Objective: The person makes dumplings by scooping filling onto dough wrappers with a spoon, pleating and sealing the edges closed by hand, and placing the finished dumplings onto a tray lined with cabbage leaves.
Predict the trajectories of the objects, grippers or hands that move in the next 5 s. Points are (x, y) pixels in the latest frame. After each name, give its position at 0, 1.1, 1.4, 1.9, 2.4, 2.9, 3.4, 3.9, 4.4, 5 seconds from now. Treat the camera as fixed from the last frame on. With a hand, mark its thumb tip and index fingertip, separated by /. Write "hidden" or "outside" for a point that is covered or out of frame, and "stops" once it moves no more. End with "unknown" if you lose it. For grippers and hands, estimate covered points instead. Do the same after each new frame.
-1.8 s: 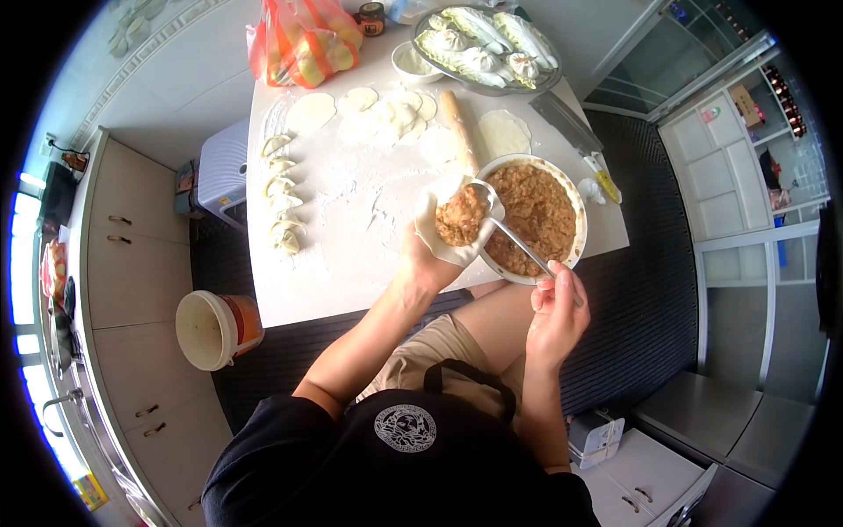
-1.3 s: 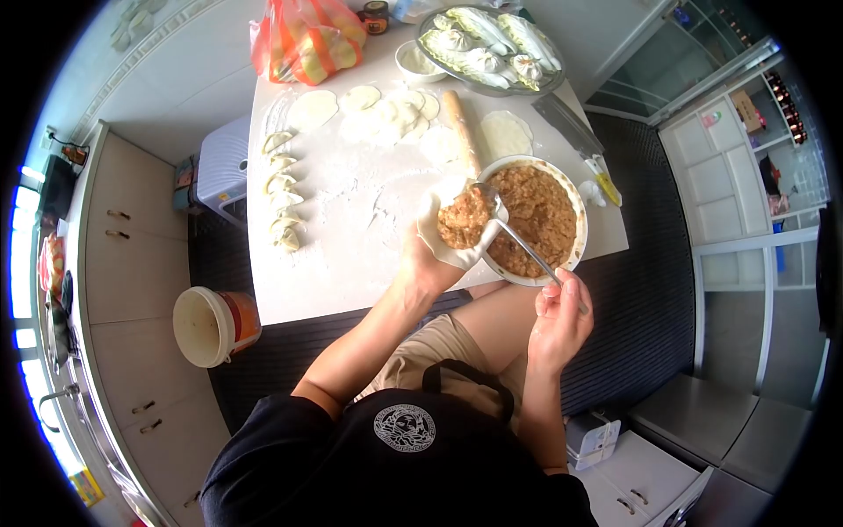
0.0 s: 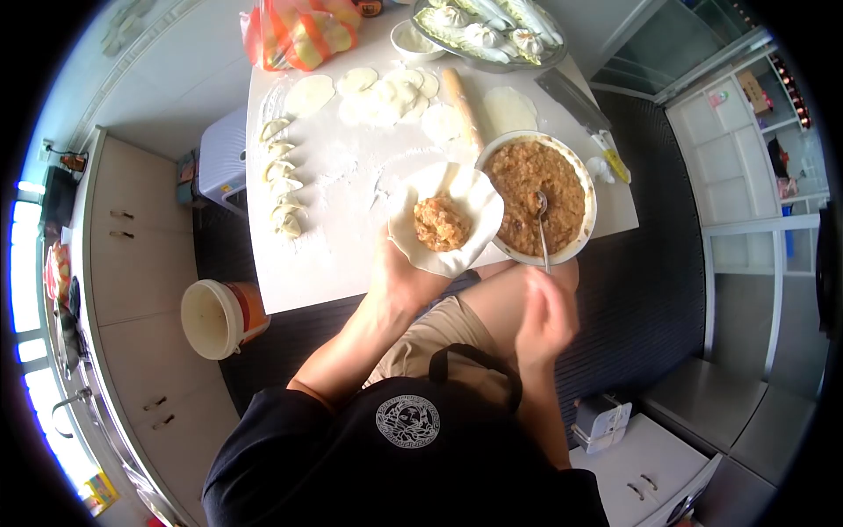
dough wrapper with meat filling (round dumpling): (444, 220) (448, 233) (450, 239) (452, 256) (457, 262) (457, 269) (457, 292) (461, 297) (463, 303) (465, 308)
left hand: (410, 183)/(453, 169) (404, 197)/(460, 185) (407, 207)/(459, 195) (417, 228)/(458, 214) (421, 230)/(463, 219) (431, 237)/(471, 228) (432, 260)/(467, 253) (443, 261)/(487, 257) (449, 265)/(487, 273) (464, 272)/(495, 280)
right hand: (533, 279)/(535, 265) (472, 272)/(486, 253) (481, 277)/(490, 267) (490, 277)/(502, 278) (491, 284)/(501, 277) (502, 287)/(518, 271) (489, 297)/(498, 293) (499, 299)/(513, 287) (496, 311)/(505, 310) (500, 311)/(505, 305)

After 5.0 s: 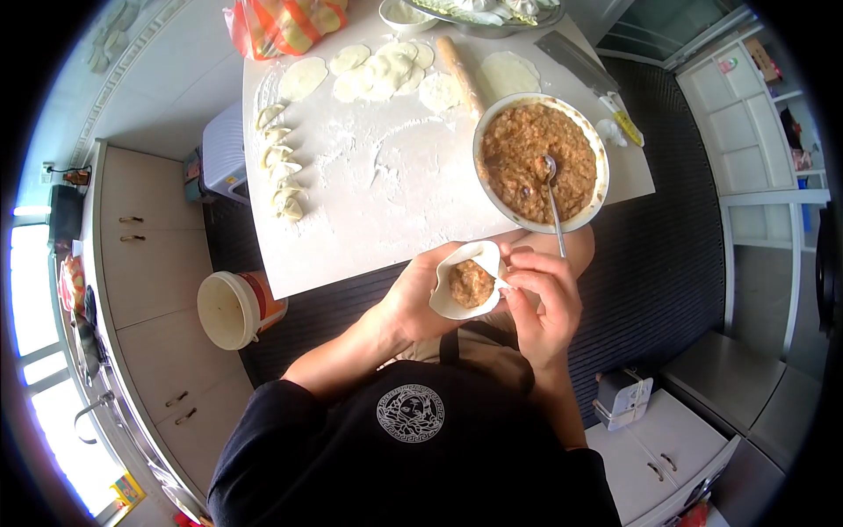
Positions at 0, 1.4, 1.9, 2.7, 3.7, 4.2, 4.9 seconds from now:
dough wrapper with meat filling (round dumpling): (468, 281) (470, 301) (482, 276) (477, 286) (481, 291) (483, 292) (476, 288)
left hand: (466, 242)/(500, 249) (489, 262)/(524, 272) (470, 257)/(505, 250) (477, 273)/(499, 268) (479, 294)/(497, 264) (488, 308)/(499, 268) (503, 219)/(511, 253)

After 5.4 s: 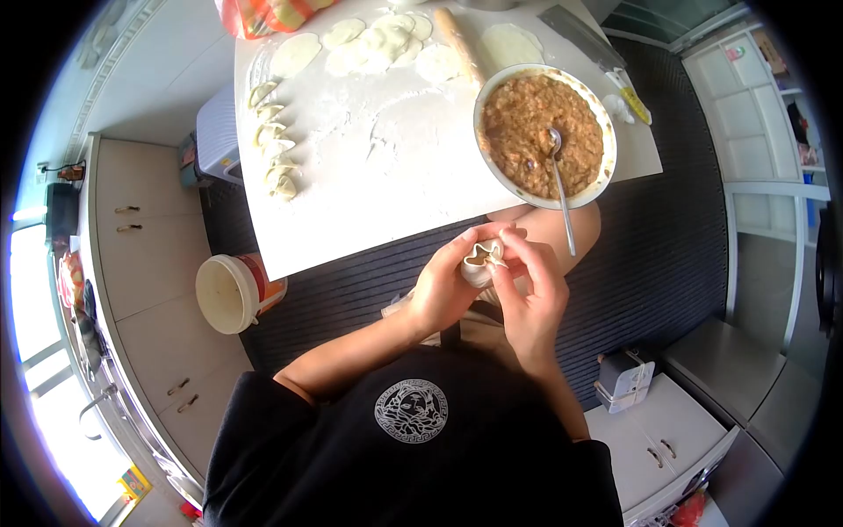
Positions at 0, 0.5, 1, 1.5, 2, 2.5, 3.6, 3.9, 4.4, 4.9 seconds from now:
dough wrapper with meat filling (round dumpling): (481, 262) (479, 272) (479, 265) (482, 255) (483, 257) (484, 255) (487, 271) (484, 276) (487, 279) (489, 252)
left hand: (466, 228)/(510, 227) (488, 241)/(517, 226) (485, 242)/(518, 228) (489, 244)/(511, 216) (486, 246)/(509, 216) (491, 251)/(509, 212) (479, 215)/(528, 238) (480, 207)/(529, 242) (483, 205)/(534, 251) (469, 202)/(520, 208)
right hand: (496, 266)/(505, 234) (496, 270)/(499, 257) (493, 271)/(498, 260) (488, 273)/(502, 249) (499, 266)/(503, 249) (496, 268)/(502, 249) (505, 283)/(501, 263) (502, 289)/(501, 263) (502, 295)/(502, 276) (498, 267)/(508, 245)

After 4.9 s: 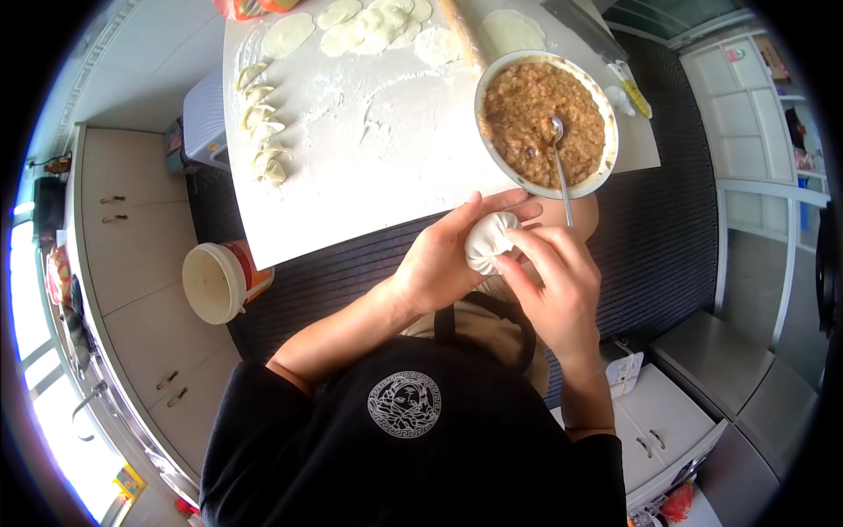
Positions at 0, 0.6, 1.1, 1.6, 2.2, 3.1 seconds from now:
dough wrapper with meat filling (round dumpling): (493, 242) (491, 238) (488, 236) (488, 244) (490, 240) (486, 56)
left hand: (473, 189)/(525, 197) (470, 189)/(521, 190) (463, 193)/(514, 192) (471, 192)/(525, 201) (456, 179)/(524, 191) (471, 57)/(484, 14)
right hand: (503, 258)/(514, 236) (509, 248)/(515, 207) (464, 260)/(498, 192) (502, 244)/(499, 231) (465, 269)/(504, 184) (513, 32)/(461, 30)

